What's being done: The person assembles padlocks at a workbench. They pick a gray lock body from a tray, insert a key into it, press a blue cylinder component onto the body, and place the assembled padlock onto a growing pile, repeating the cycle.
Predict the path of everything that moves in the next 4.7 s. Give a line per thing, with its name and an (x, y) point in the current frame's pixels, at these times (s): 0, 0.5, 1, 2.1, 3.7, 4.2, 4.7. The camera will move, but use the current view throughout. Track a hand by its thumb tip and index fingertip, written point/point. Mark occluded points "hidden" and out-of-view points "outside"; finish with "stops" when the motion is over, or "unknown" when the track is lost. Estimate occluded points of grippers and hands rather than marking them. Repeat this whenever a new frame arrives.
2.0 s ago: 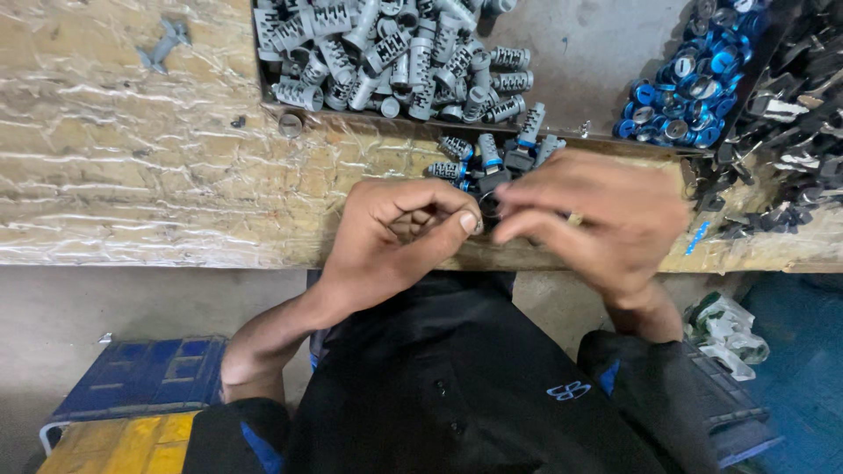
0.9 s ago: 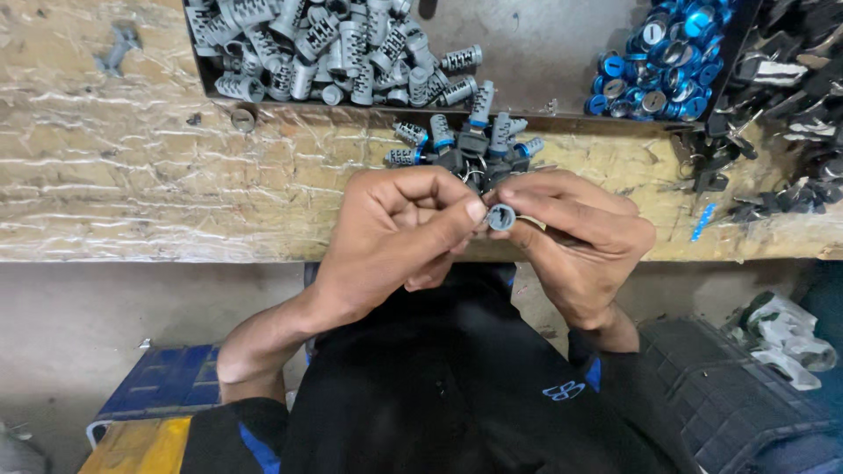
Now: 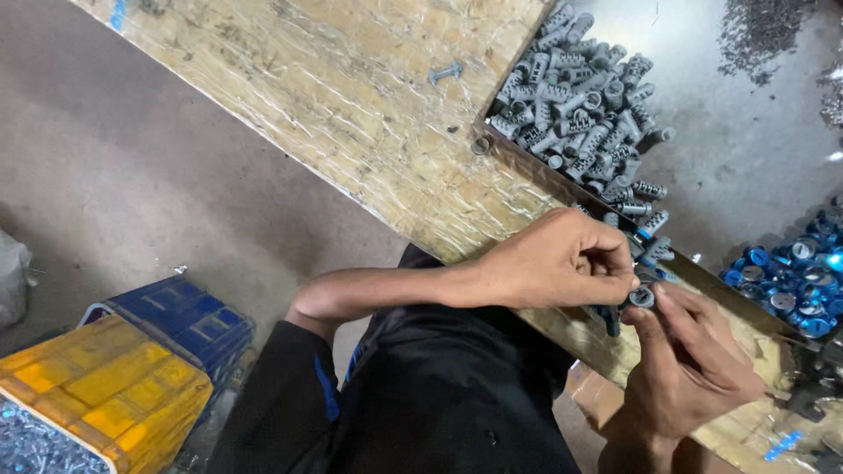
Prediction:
gray lock body: (641, 296) (625, 303) (606, 302) (604, 312) (510, 259) (507, 243) (549, 296)
left hand: (628, 293)/(611, 295) (610, 296)/(597, 299) (599, 286)/(589, 294) (598, 300)/(579, 300) (512, 255)/(514, 242) (510, 236)/(505, 229) (554, 298)/(552, 288)
right hand: (639, 307)/(656, 293) (619, 313)/(645, 300) (596, 311)/(628, 297) (597, 319)/(628, 311) (839, 235)/(828, 240) (767, 228)/(786, 244) (770, 243)/(771, 255)

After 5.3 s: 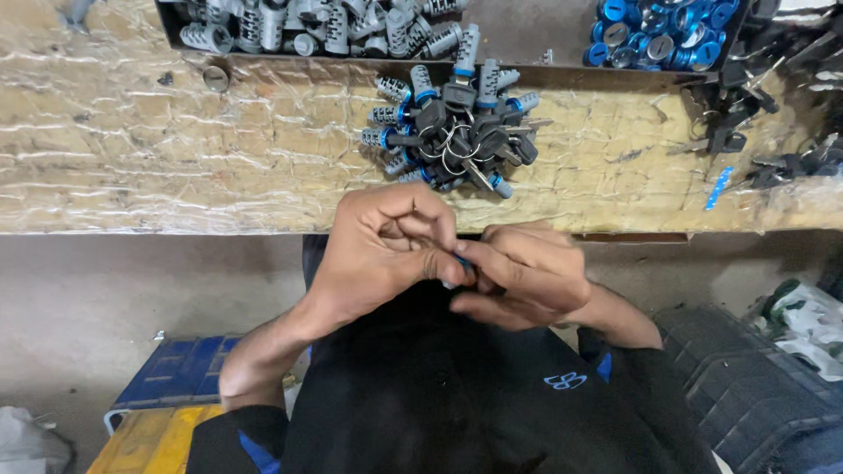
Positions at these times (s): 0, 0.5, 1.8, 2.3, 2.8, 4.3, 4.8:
bunch of keys with lock cylinders: (454, 134) (454, 134) (437, 153) (442, 135) (454, 135) (446, 124) (446, 124)
gray lock body: (454, 270) (404, 215) (380, 144) (419, 164) hidden hidden hidden
blue lock cap: (464, 262) (409, 210) (393, 143) (431, 163) hidden hidden hidden
left hand: (457, 262)/(453, 237) (405, 210)/(414, 204) (386, 145)/(397, 135) (419, 159)/(428, 125) (416, 177)/(412, 117) (374, 168)/(371, 161) (478, 241)/(512, 236)
right hand: (459, 273)/(466, 243) (473, 235)/(455, 210) (456, 140)/(458, 130) (441, 143)/(450, 145) (494, 145)/(509, 88) outside (472, 247)/(493, 234)

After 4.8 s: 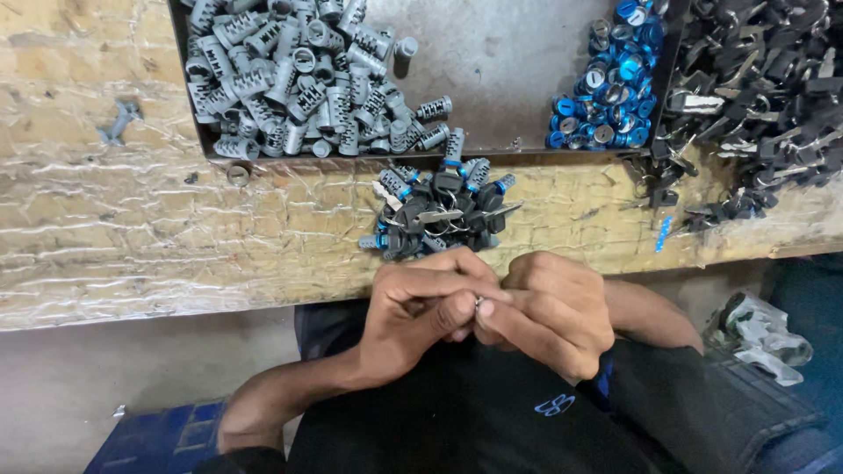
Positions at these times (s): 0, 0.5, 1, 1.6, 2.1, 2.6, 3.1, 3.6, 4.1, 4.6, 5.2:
tiny metal shutter with spring: (478, 302) (388, 258) (313, 222) (486, 265) (472, 261) (444, 249) (416, 237) (390, 226) (468, 265) (449, 253) hidden
left hand: (472, 302)/(499, 294) (344, 214)/(352, 206) (301, 223)/(316, 214) (471, 263)/(474, 260) (460, 257)/(462, 266) (425, 248)/(424, 250) (362, 214)/(364, 214) (376, 232)/(382, 229) (449, 268)/(460, 269) (436, 259)/(441, 251) (407, 253)/(411, 258)
right hand: (469, 309)/(488, 298) (541, 17)/(533, 3) (486, 3)/(488, 10) (499, 260)/(490, 260) (485, 259)/(480, 254) (479, 174)/(480, 167) outside (495, 200)/(505, 200) (471, 273)/(491, 267) (455, 250)/(463, 239) (484, 109)/(471, 76)

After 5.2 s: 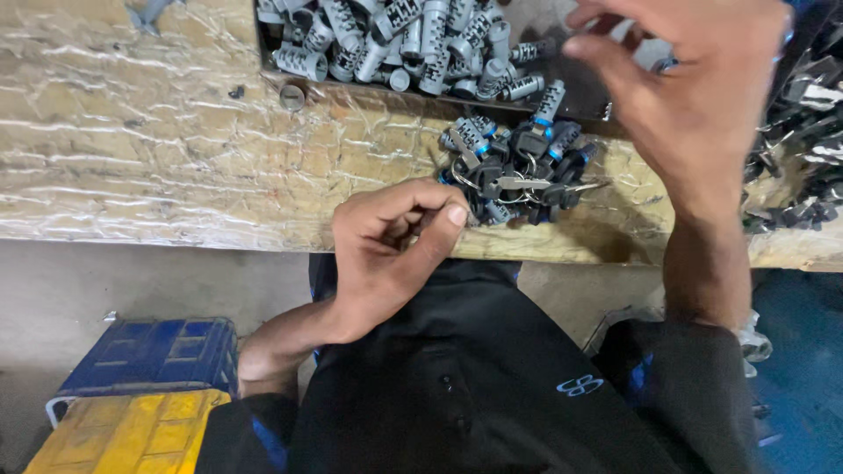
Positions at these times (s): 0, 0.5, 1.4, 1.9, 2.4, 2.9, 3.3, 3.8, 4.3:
gray lock body: (529, 51) (610, 161) (523, 224) (499, 243) (388, 174) (402, 180) (398, 178) (392, 173) (490, 260)
blue lock cap: hidden hidden hidden hidden (664, 71) (770, 74) (695, 124) (595, 190) (498, 253)
left hand: (460, 213)/(463, 220) (501, 224)/(516, 234) (514, 217)/(502, 217) (498, 243)/(494, 230) (382, 174)/(375, 167) (397, 185)/(389, 171) (396, 178)/(387, 162) (387, 173)/(381, 159) (483, 254)/(481, 253)
right hand: (584, 59)/(585, 15) (619, 159)/(633, 130) (513, 226)/(534, 207) (490, 256)/(513, 243) (675, 106)/(686, 86) (738, 59)/(742, 62) (653, 43)/(660, 43) (640, 40)/(635, 29) (502, 249)/(504, 238)

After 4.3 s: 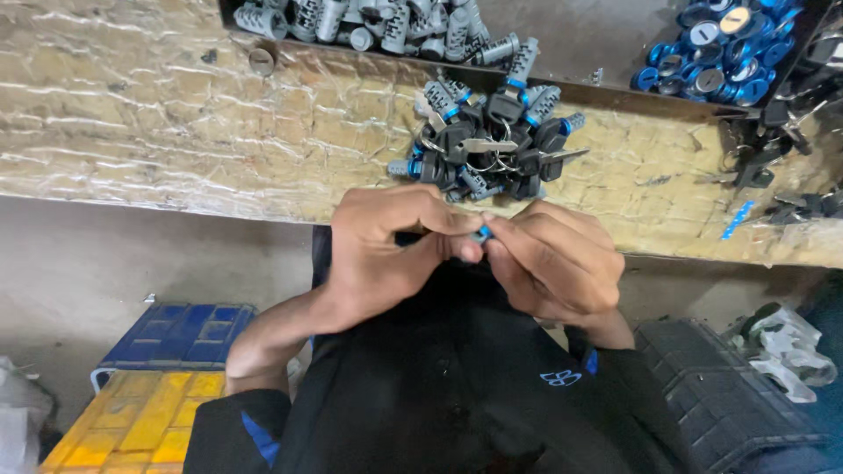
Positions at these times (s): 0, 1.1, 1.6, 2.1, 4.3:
gray lock body: (474, 237) (341, 138) (346, 136) (401, 162) hidden
blue lock cap: (485, 232) (347, 134) (354, 132) (417, 164) hidden
left hand: (470, 233)/(466, 230) (350, 131)/(354, 115) (356, 130)/(360, 120) (423, 169)/(426, 144) (477, 202)/(480, 204)
right hand: (491, 229)/(490, 215) (458, 212)/(446, 193) (455, 186)/(460, 161) (494, 175)/(482, 161) outside

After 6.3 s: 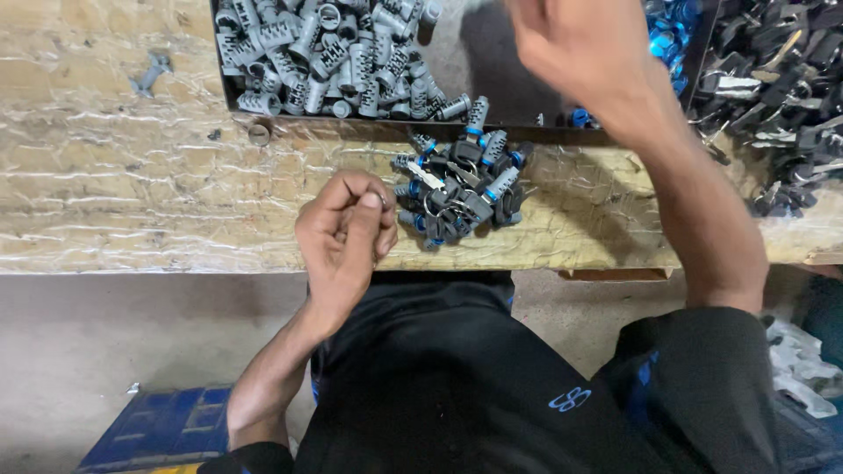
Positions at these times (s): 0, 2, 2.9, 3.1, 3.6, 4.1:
left hand: (378, 193)/(388, 200) (369, 187)/(374, 187) (441, 228)/(454, 223) (449, 225)/(457, 226) (391, 196)/(396, 199) (399, 201)/(401, 200)

